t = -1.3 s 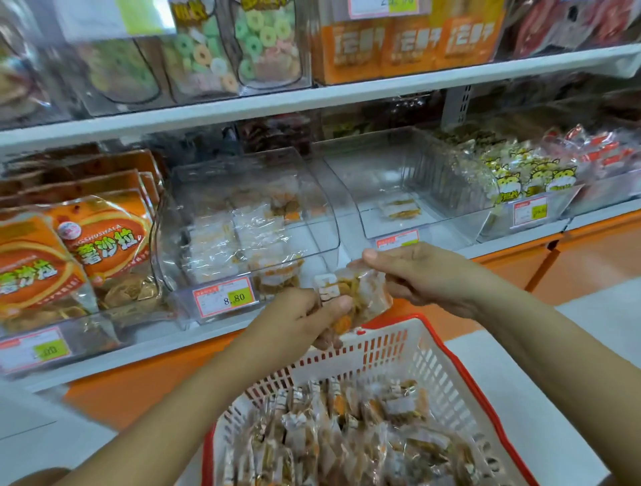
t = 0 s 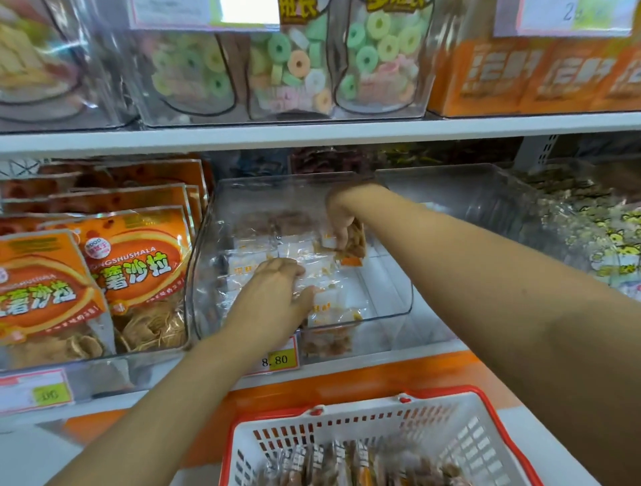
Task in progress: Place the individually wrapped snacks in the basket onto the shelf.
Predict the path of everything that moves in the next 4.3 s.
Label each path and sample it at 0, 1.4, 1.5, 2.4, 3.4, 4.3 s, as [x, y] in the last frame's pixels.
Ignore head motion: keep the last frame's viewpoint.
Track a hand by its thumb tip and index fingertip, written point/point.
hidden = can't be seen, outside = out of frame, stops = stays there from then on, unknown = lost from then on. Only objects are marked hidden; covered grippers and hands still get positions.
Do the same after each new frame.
clear snack packet with white and orange label: hidden hidden hidden outside [374, 276] [346, 260]
left hand: [313, 280]/[303, 258] [360, 319]/[335, 345] [386, 367]/[352, 394] outside [341, 258]/[333, 240] [293, 280]/[302, 283]
right hand: [335, 249]/[341, 231] [341, 246]/[382, 253] [357, 286]/[408, 295] outside [379, 283]/[395, 260] [349, 245]/[349, 246]

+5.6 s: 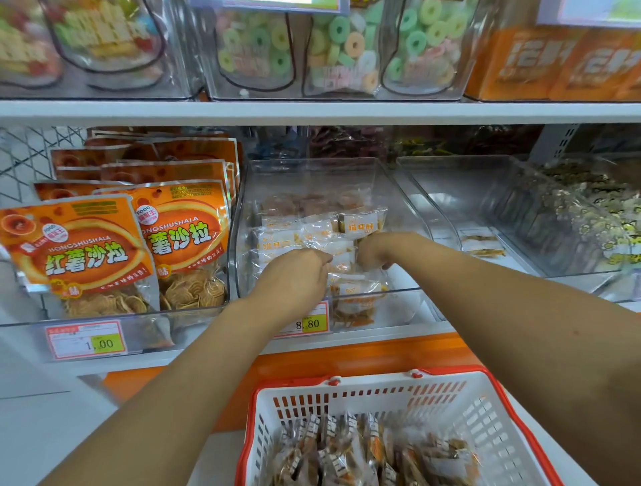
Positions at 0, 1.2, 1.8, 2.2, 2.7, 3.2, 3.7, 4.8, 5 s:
clear snack packet with white and orange label: [363, 230] [373, 240] [373, 240] [373, 240] hidden hidden hidden hidden hidden
clear snack packet with white and orange label: hidden hidden [486, 484] [452, 365] [411, 251] [386, 244] [372, 254] [362, 241] [367, 238]
left hand: [324, 258]/[331, 249] [360, 485]/outside outside/[447, 455] [434, 314]/[437, 359] [363, 226]/[376, 246] [361, 270]/[349, 245] [353, 275]/[342, 251] [354, 276]/[340, 259] [354, 269]/[346, 249]
right hand: [362, 256]/[362, 249] outside outside/[533, 483] [496, 358]/[464, 338] [415, 261]/[423, 256] [379, 245]/[383, 228] [371, 240]/[366, 217] [370, 242]/[379, 253] [376, 226]/[383, 238]

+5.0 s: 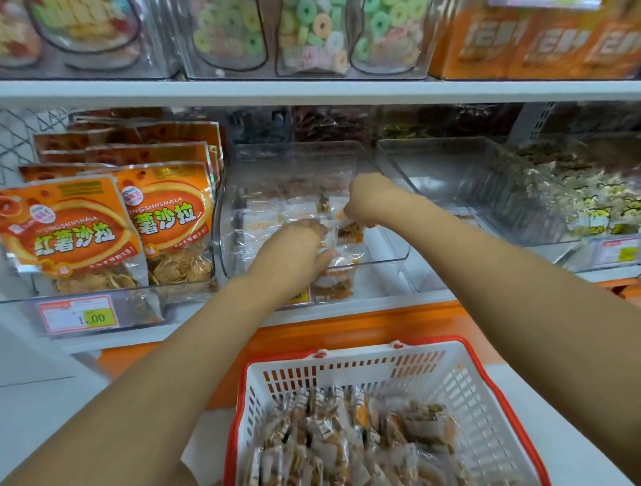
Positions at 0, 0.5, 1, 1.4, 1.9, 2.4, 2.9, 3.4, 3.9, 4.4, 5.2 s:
clear snack packet with white and orange label: hidden hidden hidden [460, 436] [441, 316] [417, 294] [380, 195] [351, 223] [352, 235] [349, 232] [353, 226]
left hand: [333, 244]/[326, 226] [374, 377]/[359, 388] [358, 465]/[341, 464] [382, 409]/[370, 424] [420, 312]/[432, 323] [406, 283]/[403, 265] [336, 246]/[340, 227] [329, 252]/[311, 258] [331, 252]/[316, 248] [331, 254]/[309, 256] [374, 379]/[348, 393]
right hand: [355, 205]/[361, 215] [429, 362]/[452, 373] outside [488, 438]/[490, 427] [460, 352]/[474, 353] [417, 296]/[403, 219] [380, 185]/[408, 181] [361, 226]/[361, 215] [366, 226]/[358, 216] [362, 247]/[352, 247] [426, 376]/[441, 377]

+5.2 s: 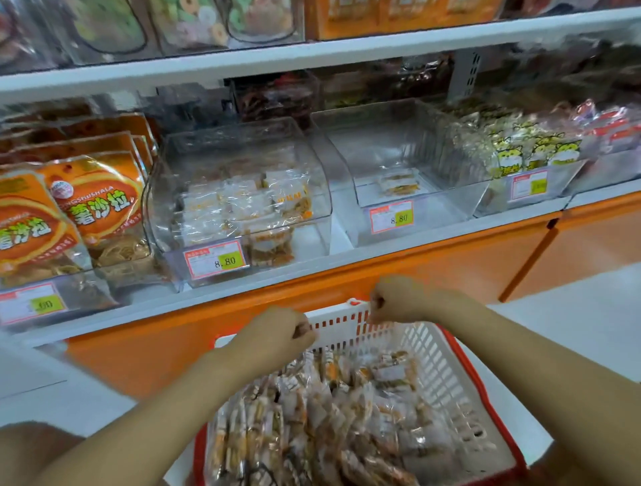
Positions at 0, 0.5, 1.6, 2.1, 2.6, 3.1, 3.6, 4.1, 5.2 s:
clear snack packet with white and orange label: hidden hidden [323, 248] [324, 156] [293, 193] [288, 212] [288, 214] [293, 211] [290, 202]
left hand: [316, 327]/[295, 342] [317, 400]/[301, 414] [324, 229]/[285, 239] [277, 199]/[279, 190] [280, 214]/[268, 232] [280, 218]/[264, 229] [277, 217]/[257, 228] [283, 220]/[272, 211] [310, 388]/[291, 398]
right hand: [366, 319]/[381, 319] [439, 448]/[431, 418] [328, 252]/[320, 198] [312, 165]/[335, 136] [288, 179]/[292, 178] [292, 185]/[284, 166] [292, 237]/[298, 247] [281, 202]/[293, 211] [396, 402]/[396, 405]

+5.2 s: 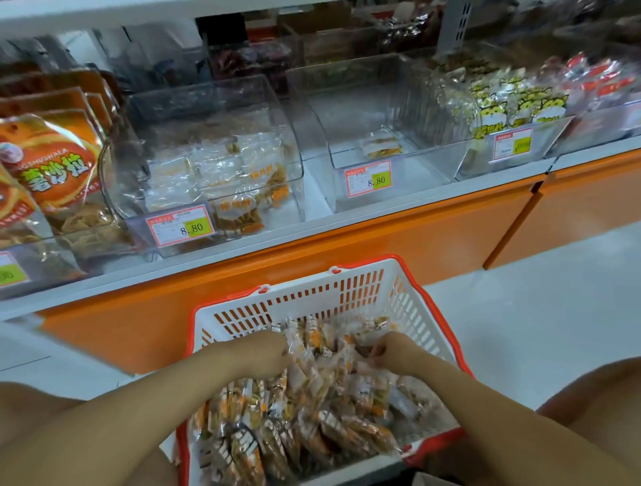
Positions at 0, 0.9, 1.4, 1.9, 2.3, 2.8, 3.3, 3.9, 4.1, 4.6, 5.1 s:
clear snack packet with white and orange label: hidden [313, 207] [263, 108] [254, 150] [270, 186] [274, 191] [268, 190] [264, 190] [261, 188] [270, 183] [270, 183]
left hand: [290, 353]/[270, 362] [311, 232]/[313, 221] [276, 192]/[273, 157] [251, 197]/[250, 183] [251, 197]/[250, 186] [253, 198]/[257, 186] [252, 196]/[249, 197] [252, 196]/[248, 199] [246, 194]/[237, 186] [262, 189]/[253, 187] [291, 333]/[277, 346]
right hand: [375, 364]/[375, 367] [318, 207]/[318, 191] [278, 110]/[281, 86] [262, 146]/[257, 140] [283, 174]/[278, 166] [255, 193]/[271, 168] [265, 197]/[263, 213] [256, 199]/[258, 211] [251, 203]/[256, 213] [277, 145]/[302, 167] [387, 327]/[383, 320]

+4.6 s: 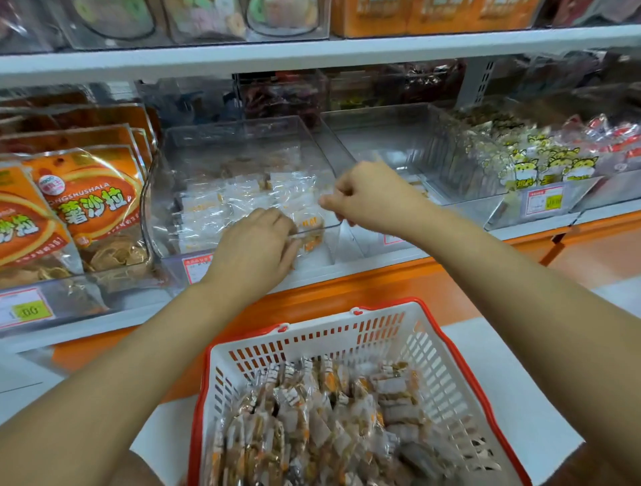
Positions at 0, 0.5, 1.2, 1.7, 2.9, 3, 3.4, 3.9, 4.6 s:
clear snack packet with white and orange label: hidden hidden [372, 335] [349, 276] [301, 192] [294, 199] [296, 204] [303, 233] [307, 243]
left hand: [301, 235]/[291, 231] [311, 379]/[298, 396] [331, 331]/[332, 367] [338, 258]/[336, 268] [272, 222]/[265, 226] [265, 216]/[261, 224] [246, 216]/[247, 224] [250, 213]/[247, 222] [276, 229]/[271, 222]
right hand: [322, 195]/[344, 216] [409, 376]/[403, 367] [392, 327]/[385, 334] [381, 307]/[395, 281] [303, 200]/[309, 170] [299, 201]/[304, 175] [307, 200]/[307, 181] [290, 226]/[290, 212] [298, 252]/[302, 229]

